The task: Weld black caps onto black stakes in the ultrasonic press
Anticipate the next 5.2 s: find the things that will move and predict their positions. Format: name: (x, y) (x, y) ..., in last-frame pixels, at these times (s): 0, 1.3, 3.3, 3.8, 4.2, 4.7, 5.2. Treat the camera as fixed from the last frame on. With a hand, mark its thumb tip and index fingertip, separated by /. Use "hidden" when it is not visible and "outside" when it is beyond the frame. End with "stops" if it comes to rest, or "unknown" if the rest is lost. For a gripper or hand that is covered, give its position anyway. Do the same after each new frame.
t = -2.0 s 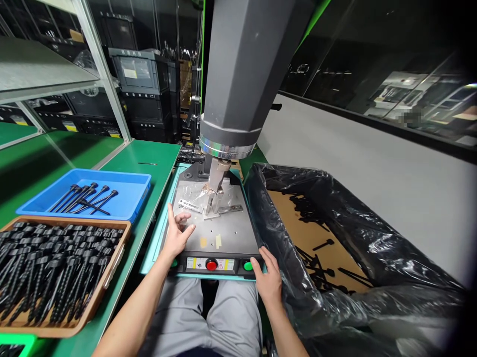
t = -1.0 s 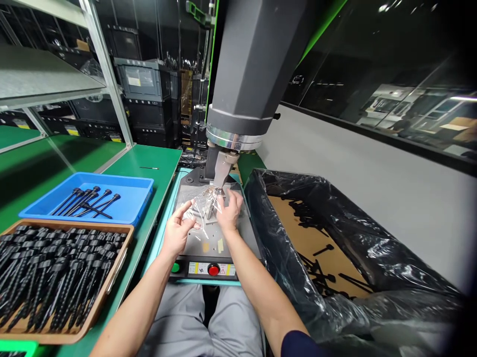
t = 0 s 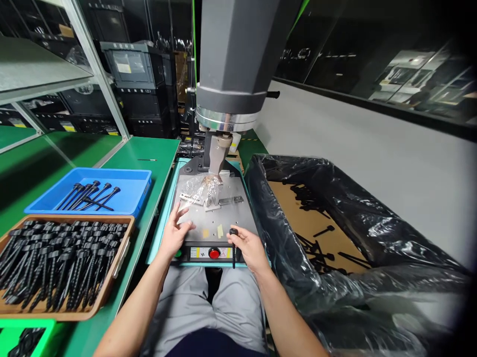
black stake with cap: (234, 245) (90, 276) hidden hidden hidden hidden hidden
black ribbed stake: hidden hidden hidden hidden (328, 209) (236, 234) (223, 240)
small black cap: hidden hidden hidden hidden hidden (203, 215) (210, 228)
left hand: (191, 221)/(179, 202) (90, 273)/(93, 265) unknown
right hand: (231, 234)/(230, 226) (209, 245)/(211, 235) unknown

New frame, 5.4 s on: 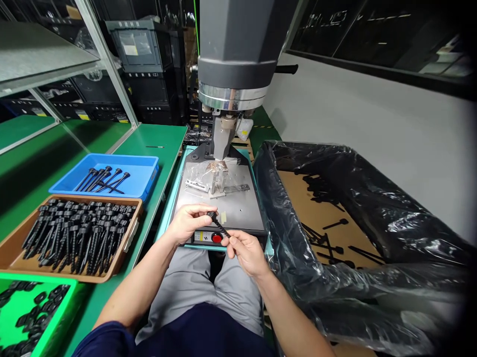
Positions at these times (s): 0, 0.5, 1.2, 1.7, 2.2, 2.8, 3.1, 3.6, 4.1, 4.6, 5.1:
black ribbed stake: (222, 228) (220, 238) (225, 237) (214, 232) (218, 181) (220, 169) stops
small black cap: (211, 214) (215, 222) (225, 222) (212, 219) (219, 174) (220, 163) stops
left hand: (212, 219)/(216, 210) (216, 222)/(217, 218) (195, 198)/(189, 193) (201, 186)/(195, 176) (197, 178)/(189, 169) (197, 174)/(187, 165) (197, 175)/(187, 166) (197, 175)/(186, 166) (198, 171)/(188, 162) (196, 171)/(189, 165) (194, 174)/(189, 171)
right hand: (230, 237)/(225, 234) (224, 235)/(215, 230) (225, 229)/(225, 214) (213, 216)/(209, 215) (217, 179)/(216, 173) (218, 163)/(218, 160) (218, 163)/(217, 161) (247, 177)/(237, 175) (238, 173)/(239, 174) (234, 175)/(237, 176) (238, 176)/(236, 180)

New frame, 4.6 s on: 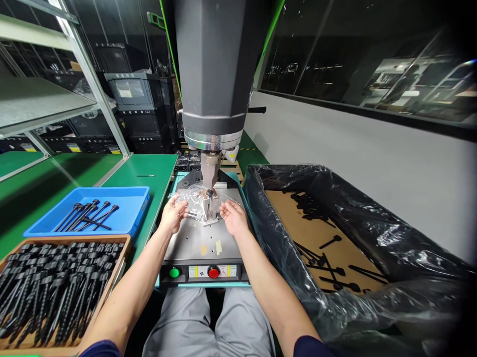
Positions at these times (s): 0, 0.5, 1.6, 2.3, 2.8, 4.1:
left hand: (187, 201)/(181, 195) (186, 204)/(181, 200) (171, 271)/(164, 252) (171, 249)/(168, 241) (186, 207)/(186, 206) (197, 207)/(196, 199)
right hand: (225, 203)/(228, 203) (229, 203)/(227, 207) (254, 270)/(262, 252) (253, 270)/(261, 252) unknown

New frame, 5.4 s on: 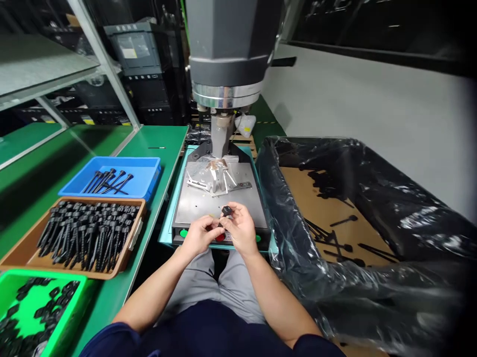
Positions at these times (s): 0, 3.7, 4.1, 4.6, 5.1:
black ribbed stake: hidden (338, 227) (244, 229) (230, 229) (224, 233)
small black cap: hidden (197, 202) (227, 217) (220, 221) (217, 225)
left hand: (224, 229)/(220, 230) (202, 208)/(200, 201) (232, 225)/(233, 214) (222, 229)/(225, 218) (217, 230)/(219, 221)
right hand: (222, 218)/(230, 207) (339, 207)/(336, 201) (244, 233)/(241, 233) (230, 233)/(225, 229) (222, 237)/(221, 239)

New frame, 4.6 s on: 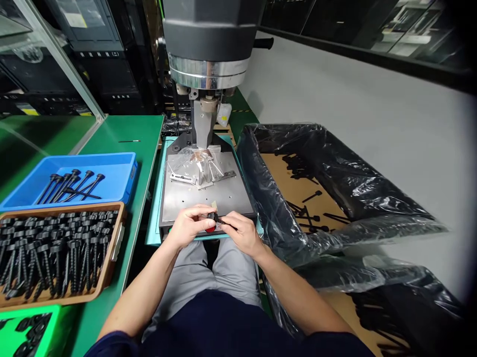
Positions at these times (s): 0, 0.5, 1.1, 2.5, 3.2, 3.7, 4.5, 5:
black ribbed stake: (221, 221) (215, 226) (218, 224) (211, 164) (206, 159) (203, 162) stops
small black cap: (212, 215) (207, 219) (215, 217) (211, 159) (205, 154) stops
left hand: (215, 223)/(215, 212) (209, 225)/(209, 215) (215, 218)/(217, 213) (205, 165)/(189, 157) (204, 166)/(188, 156) (204, 165)/(186, 158) (184, 190)/(169, 183) (173, 232)/(161, 219)
right hand: (222, 225)/(216, 222) (214, 230)/(213, 232) (216, 226)/(212, 225) (209, 163)/(209, 156) (203, 156)/(203, 153) (213, 175)/(213, 166) (233, 195)/(232, 191) (246, 223)/(257, 210)

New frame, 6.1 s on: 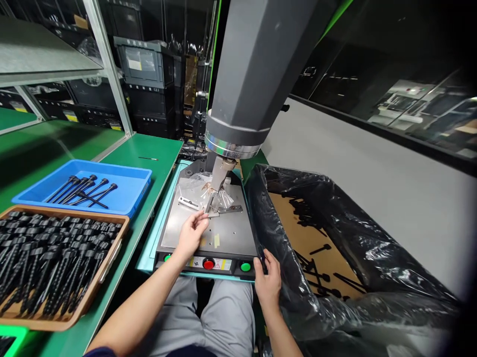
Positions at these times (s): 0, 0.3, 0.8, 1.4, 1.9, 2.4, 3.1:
black ribbed stake: hidden hidden (221, 194) (221, 190) (248, 229) (244, 243) (110, 257)
small black cap: hidden hidden (222, 191) (221, 186) (247, 226) (245, 237) (122, 246)
left hand: (208, 219)/(204, 211) (220, 203)/(217, 201) (225, 200)/(221, 200) (223, 199)/(219, 199) (223, 219)/(218, 216) (235, 250)/(234, 240) (113, 265)/(115, 257)
right hand: (257, 259)/(263, 250) (236, 239)/(235, 232) (220, 201)/(221, 193) (219, 189)/(219, 185) (241, 229)/(248, 219) (236, 238)/(242, 230) (199, 264)/(199, 244)

